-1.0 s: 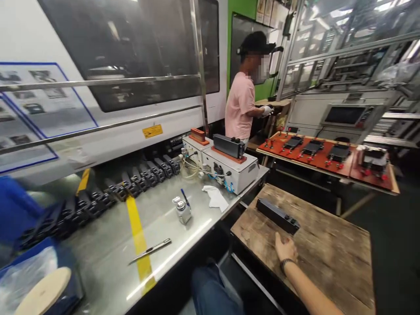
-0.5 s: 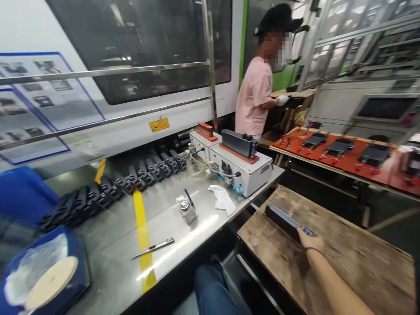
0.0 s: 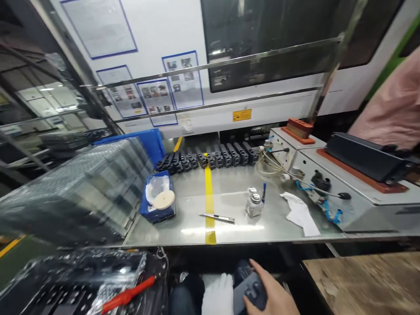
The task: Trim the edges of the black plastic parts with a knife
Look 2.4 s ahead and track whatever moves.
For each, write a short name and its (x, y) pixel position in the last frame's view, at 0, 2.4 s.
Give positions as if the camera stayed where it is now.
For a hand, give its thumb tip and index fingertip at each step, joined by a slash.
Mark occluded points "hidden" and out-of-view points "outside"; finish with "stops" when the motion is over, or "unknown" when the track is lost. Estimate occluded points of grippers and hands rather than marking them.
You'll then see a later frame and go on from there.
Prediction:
long black plastic housing: (248, 289) outside
silver utility knife: (219, 218) outside
left hand: (229, 305)/(227, 282) (149, 296)/(162, 286)
right hand: (252, 298)/(251, 266) outside

